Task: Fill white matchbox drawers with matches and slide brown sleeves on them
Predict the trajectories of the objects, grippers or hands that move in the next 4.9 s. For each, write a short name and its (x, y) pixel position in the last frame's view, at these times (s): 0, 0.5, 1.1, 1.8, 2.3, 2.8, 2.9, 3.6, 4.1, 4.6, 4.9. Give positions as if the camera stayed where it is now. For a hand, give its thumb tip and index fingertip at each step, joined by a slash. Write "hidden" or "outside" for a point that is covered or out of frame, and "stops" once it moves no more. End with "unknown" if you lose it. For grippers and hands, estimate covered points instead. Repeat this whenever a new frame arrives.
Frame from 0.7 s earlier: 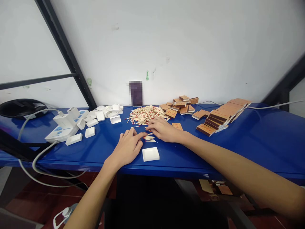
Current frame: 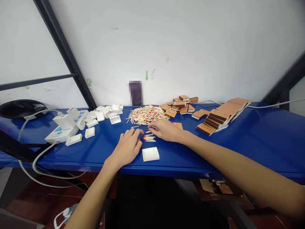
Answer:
white matchbox drawer: (151, 154) (151, 154) (151, 154) (151, 154) (151, 153) (150, 148) (150, 148) (144, 138) (139, 135) (145, 140) (151, 145)
left hand: (139, 139)/(144, 136) (139, 139)/(142, 140) (140, 139)/(143, 139) (139, 139)/(142, 140) (151, 152)/(146, 147) (152, 154)/(147, 143) (151, 153)/(146, 143) (145, 141)/(140, 141) (139, 138)/(135, 134) (142, 143)/(140, 140) (147, 149)/(147, 144)
right hand: (150, 129)/(149, 131) (151, 131)/(151, 134) (154, 135)/(146, 137) (154, 136)/(147, 136) (153, 137)/(148, 140) (152, 135)/(145, 133) (150, 136)/(145, 131) (151, 135)/(147, 136) (153, 134)/(150, 135) (156, 132)/(156, 134) (157, 136)/(154, 134)

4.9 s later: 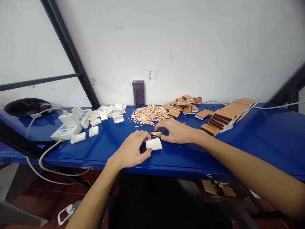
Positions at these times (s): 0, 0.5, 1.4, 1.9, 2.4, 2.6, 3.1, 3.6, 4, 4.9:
small bunch of red-tipped matches: (156, 134) (155, 134) (152, 135) (154, 134) (155, 133) (155, 134) (155, 133) (153, 141) stops
left hand: (151, 148)/(150, 144) (150, 142)/(153, 140) (147, 134)/(148, 136) (143, 137)/(147, 137) (155, 150)/(150, 145) (153, 150)/(149, 144) (153, 149)/(148, 143) (153, 149)/(147, 144) (152, 149)/(146, 146) (151, 146)/(150, 139)
right hand: (160, 135)/(157, 134) (156, 135)/(152, 135) (155, 135)/(151, 136) (156, 135)/(152, 136) (157, 134)/(153, 135) (157, 134)/(153, 135) (157, 134)/(154, 135) (156, 142)/(152, 143) (153, 143)/(150, 144) (156, 130)/(153, 130)

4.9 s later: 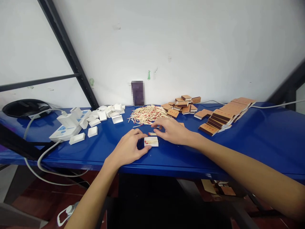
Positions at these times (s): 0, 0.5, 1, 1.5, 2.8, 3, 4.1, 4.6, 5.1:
left hand: (150, 146)/(149, 139) (151, 146)/(157, 142) (150, 147)/(158, 140) (148, 145)/(148, 139) (151, 145)/(152, 141) (151, 144)/(152, 141) (138, 125)/(138, 125) (136, 121)/(136, 127) (137, 126)/(139, 124)
right hand: (155, 130)/(152, 130) (156, 133)/(151, 135) (159, 136)/(154, 135) (159, 133)/(154, 129) (160, 128)/(156, 125) (161, 128)/(155, 126) (157, 127)/(155, 128) (156, 127)/(156, 130) (156, 130)/(155, 132)

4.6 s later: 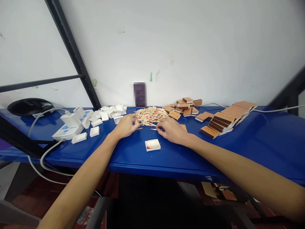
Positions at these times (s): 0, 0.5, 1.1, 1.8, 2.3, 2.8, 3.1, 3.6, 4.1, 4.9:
small bunch of red-tipped matches: (154, 130) (154, 133) (152, 135) stops
left hand: (137, 122)/(138, 128) (138, 127)/(141, 125) (142, 131)/(144, 133) (145, 126)/(147, 125) (145, 127)/(145, 128) (143, 131)/(147, 131) (142, 131)/(146, 132) (144, 133)/(149, 135) (147, 133)/(151, 133) (147, 133)/(150, 135)
right hand: (158, 129)/(157, 131) (157, 131)/(156, 133) (156, 132)/(154, 134) (152, 133)/(148, 134) (154, 134)/(153, 136) (154, 134)/(154, 136) (156, 133)/(155, 136) (156, 135)/(154, 137) (155, 134)/(154, 135) (157, 135)/(152, 136)

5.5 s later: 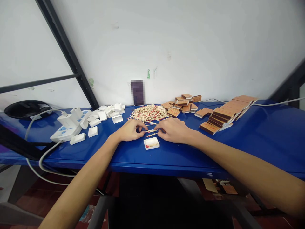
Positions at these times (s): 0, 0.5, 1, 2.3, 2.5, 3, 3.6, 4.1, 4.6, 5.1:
left hand: (143, 133)/(148, 132) (141, 132)/(149, 132) (140, 133)/(148, 132) (144, 134)/(150, 133) (143, 135)/(150, 133) (139, 127)/(144, 127) (142, 127)/(145, 128) (144, 128)/(146, 129) (144, 127)/(147, 128) (145, 128)/(145, 130)
right hand: (160, 131)/(156, 131) (159, 134)/(153, 133) (156, 133)/(155, 136) (154, 133)/(153, 135) (156, 132)/(153, 131) (158, 129)/(154, 129) (157, 128)/(151, 127) (157, 126)/(152, 126) (155, 130)/(149, 129) (156, 127)/(154, 129)

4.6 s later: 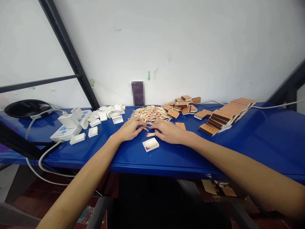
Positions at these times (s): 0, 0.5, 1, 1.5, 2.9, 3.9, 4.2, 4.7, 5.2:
left hand: (144, 127)/(147, 129) (146, 129)/(145, 130) (146, 130)/(145, 132) (142, 128)/(144, 129) (139, 137)/(136, 137) (138, 134)/(136, 133) (142, 132)/(140, 132) (140, 115)/(135, 122) (137, 119)/(130, 125)

